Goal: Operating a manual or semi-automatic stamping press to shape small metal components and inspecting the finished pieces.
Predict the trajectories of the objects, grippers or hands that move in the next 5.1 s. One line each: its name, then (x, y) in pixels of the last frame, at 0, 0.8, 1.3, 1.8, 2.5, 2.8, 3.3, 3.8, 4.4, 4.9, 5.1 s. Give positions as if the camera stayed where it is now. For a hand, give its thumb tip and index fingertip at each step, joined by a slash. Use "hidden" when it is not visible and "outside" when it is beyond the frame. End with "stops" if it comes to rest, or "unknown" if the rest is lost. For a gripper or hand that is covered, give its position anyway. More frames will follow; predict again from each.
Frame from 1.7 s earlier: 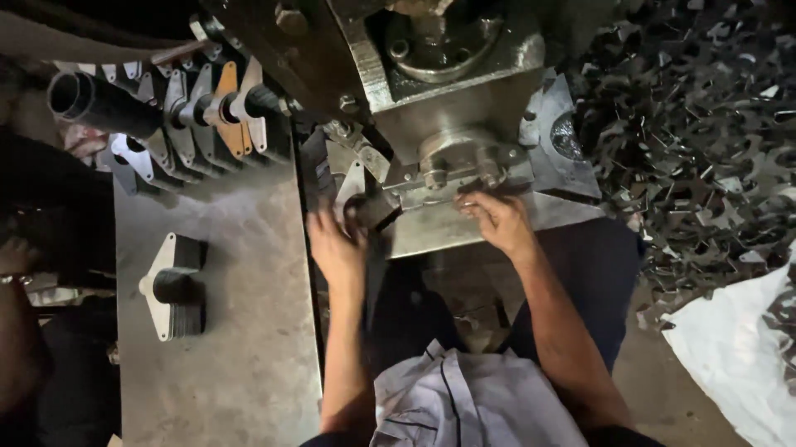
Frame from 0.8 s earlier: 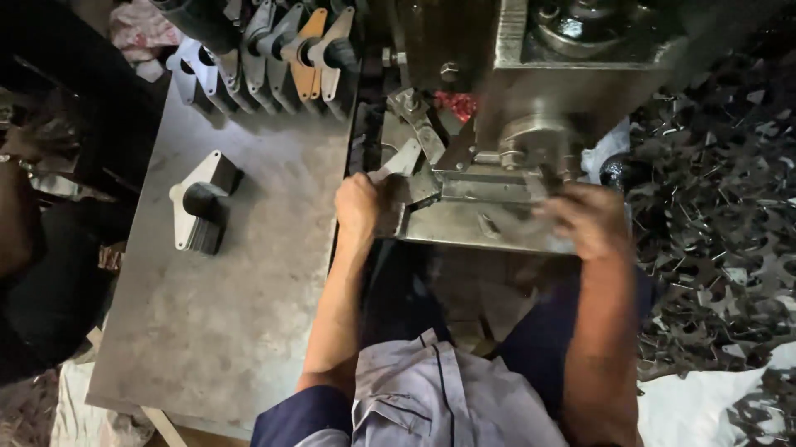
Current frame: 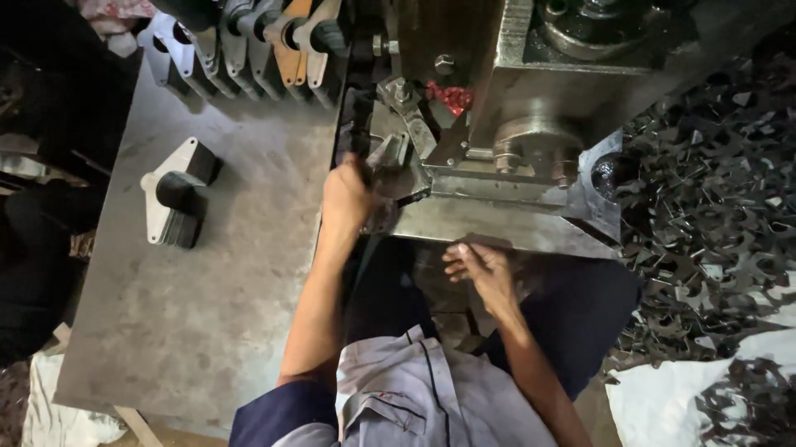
notched flat metal plate: (379, 174) (473, 180) (466, 181) (494, 180) (517, 188) (544, 178) hidden hidden hidden hidden hidden
notched flat metal plate: hidden (369, 175) (369, 175) (369, 175) (375, 161) (376, 177) (466, 187) (463, 181) (491, 174) (508, 191) (506, 193)
left hand: (361, 173)/(349, 164) (459, 221)/(455, 215) (470, 215)/(470, 187) (471, 201)/(481, 185) (365, 170)/(343, 181) (366, 179)/(369, 192) (458, 177)/(455, 199) (443, 233)/(435, 244) (471, 181)/(476, 163) (437, 213)/(446, 207) (373, 190)/(360, 171)
right hand: (463, 247)/(450, 250) (491, 201)/(482, 218) (521, 207)/(491, 214) (503, 218)/(493, 215) (505, 194)/(522, 174) (538, 182)/(545, 172) (507, 215)/(490, 218) (484, 205)/(482, 209) (524, 190)/(508, 185) (511, 205)/(499, 197) (510, 207)/(501, 197)

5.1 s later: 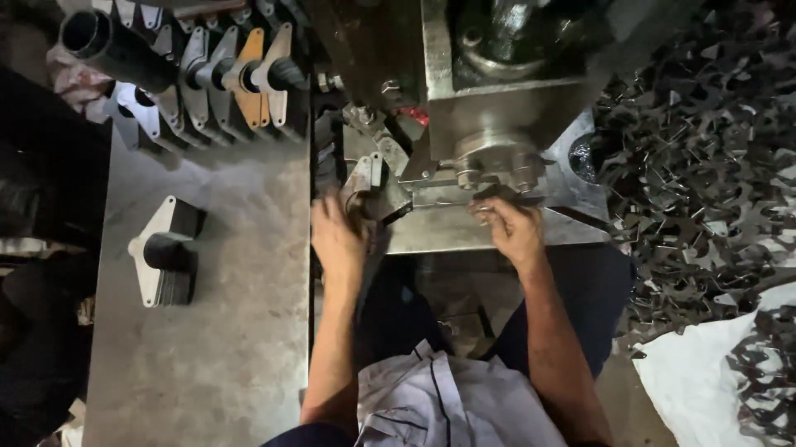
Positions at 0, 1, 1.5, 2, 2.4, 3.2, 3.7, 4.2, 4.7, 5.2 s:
notched flat metal plate: (357, 184) (442, 201) (440, 183) (461, 196) (446, 197) (497, 187) (566, 189) hidden hidden hidden
notched flat metal plate: hidden (333, 204) (333, 204) (333, 204) (333, 204) (360, 182) (415, 228) (435, 199) (447, 191) (444, 194)
left hand: (357, 208)/(341, 191) (434, 179)/(434, 205) (428, 233)/(423, 243) (447, 208)/(441, 185) (444, 210)/(451, 196) (359, 192)/(338, 201) (420, 220)/(417, 227) (441, 193)/(433, 211) (442, 246)/(431, 231) (446, 189)/(450, 187)
right hand: (493, 208)/(483, 200) (530, 203)/(519, 202) (461, 207)/(457, 210) (506, 198)/(490, 200) (482, 225)/(472, 228) (483, 200)/(501, 172) (568, 193)/(562, 189) (466, 218)/(462, 224) (496, 199)/(477, 215) (500, 212)/(488, 209)

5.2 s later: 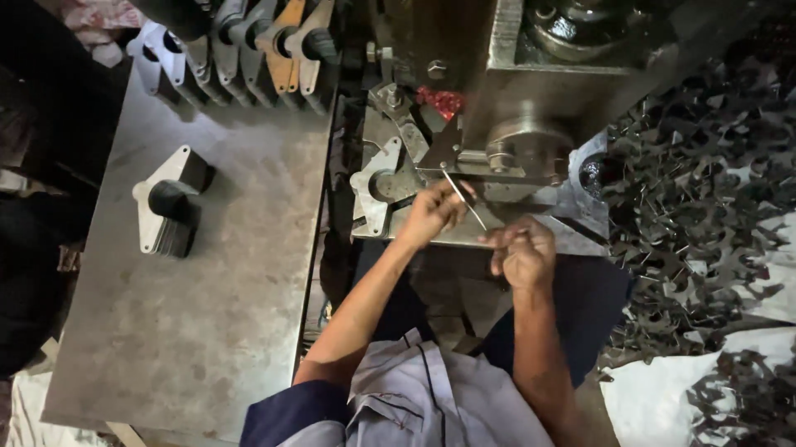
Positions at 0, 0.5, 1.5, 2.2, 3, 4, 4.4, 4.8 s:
notched flat metal plate: (464, 201) (499, 205) hidden hidden hidden hidden hidden hidden
notched flat metal plate: (363, 184) (363, 184) (404, 206) (435, 189) (461, 184) (482, 197) (495, 189) (525, 178)
notched flat metal plate: hidden hidden (380, 181) (380, 181) (380, 181) (380, 181) (382, 159) (392, 165)
left hand: (462, 198)/(466, 196) (383, 204)/(382, 196) (397, 214)/(391, 229) (432, 203)/(429, 213) (448, 241)/(441, 237) (414, 202)/(419, 197) (372, 173)/(348, 185) (396, 180)/(384, 187)
right hand: (514, 226)/(503, 222) (499, 220)/(490, 210) (564, 177)/(543, 169) (458, 210)/(448, 224) (494, 202)/(473, 216) (491, 205)/(483, 200) (493, 195)/(498, 179) (535, 189)/(543, 184)

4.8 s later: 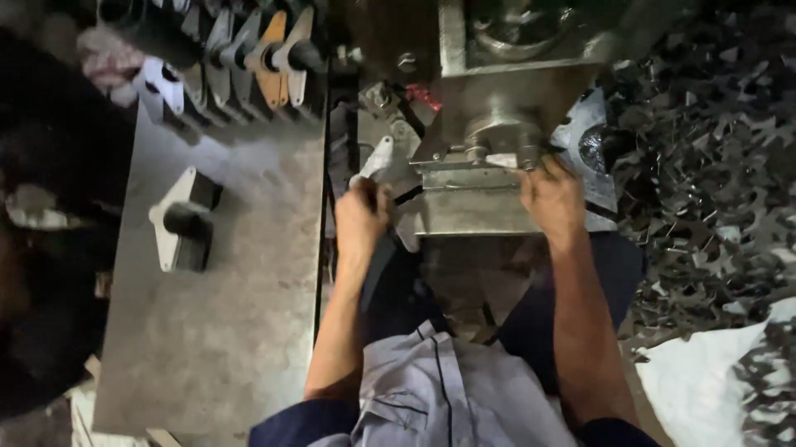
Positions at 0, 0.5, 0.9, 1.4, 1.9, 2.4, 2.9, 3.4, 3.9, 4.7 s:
notched flat metal plate: (373, 176) (438, 222) (432, 193) (432, 185) (461, 191) (479, 188) (485, 181) hidden hidden hidden
notched flat metal plate: hidden (355, 196) (355, 196) (355, 196) (355, 196) (355, 196) (352, 183) (387, 181) (435, 179) (446, 187)
left hand: (386, 188)/(376, 197) (440, 205)/(436, 220) (439, 201)/(442, 212) (442, 230)/(438, 223) (452, 176)/(454, 172) (423, 213)/(430, 205) (341, 207)/(329, 217) unknown
right hand: (529, 172)/(536, 166) (473, 236)/(459, 243) (461, 209)/(458, 225) (474, 196)/(464, 211) (514, 192)/(491, 183) (495, 199)/(481, 193) (469, 193)/(490, 173) (529, 153)/(522, 148) (457, 200)/(448, 211) (484, 195)/(458, 211)

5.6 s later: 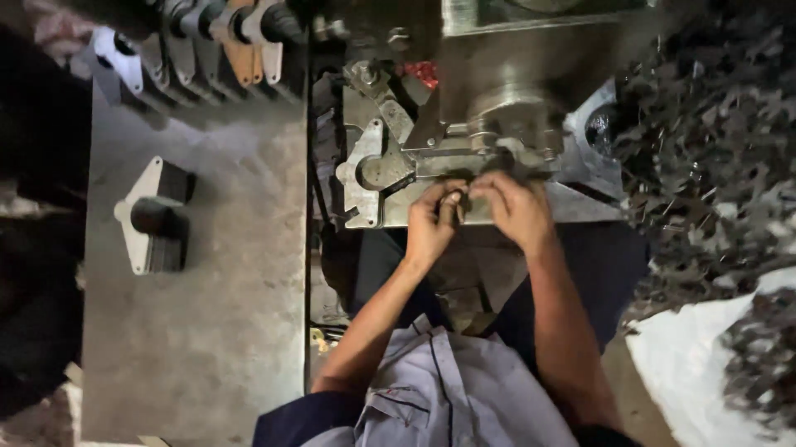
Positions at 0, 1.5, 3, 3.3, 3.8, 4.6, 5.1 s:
notched flat metal plate: (350, 173) (397, 205) (477, 166) (451, 178) (483, 170) (566, 172) hidden
notched flat metal plate: hidden (356, 167) (356, 167) (356, 167) (356, 167) (441, 195) (458, 170)
left hand: (454, 193)/(462, 184) (386, 208)/(385, 212) (454, 170)/(458, 153) (444, 181)/(452, 171) (366, 174)/(342, 166) (431, 194)/(428, 206) (438, 167)/(437, 190)

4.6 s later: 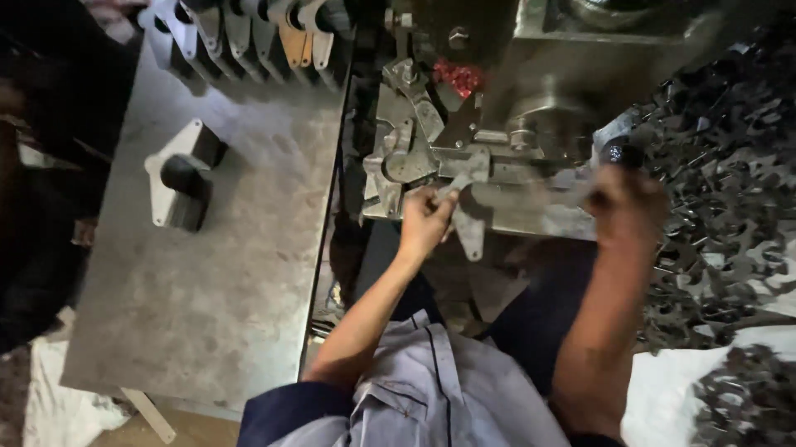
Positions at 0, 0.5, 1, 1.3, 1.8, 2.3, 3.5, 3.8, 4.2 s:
notched flat metal plate: (458, 199) (478, 178) (489, 173) (504, 173) (490, 180) (498, 173) hidden hidden hidden
notched flat metal plate: (378, 168) (378, 168) (378, 168) (378, 168) (378, 168) (381, 145) (467, 174) (488, 175) (507, 177)
left hand: (453, 193)/(448, 204) (464, 169)/(458, 192) (458, 227)/(452, 212) (492, 177)/(494, 156) (460, 197)/(469, 189) (375, 158)/(348, 166) (461, 167)/(453, 185) (452, 226)/(444, 213) (480, 178)/(483, 163)
right hand: (613, 171)/(611, 173) (487, 204)/(478, 211) (535, 188)/(487, 198) (570, 182)/(525, 178) (509, 191)/(499, 181) (507, 183)/(526, 157) (486, 194)/(480, 201) (515, 188)/(489, 195) (543, 189)/(520, 179)

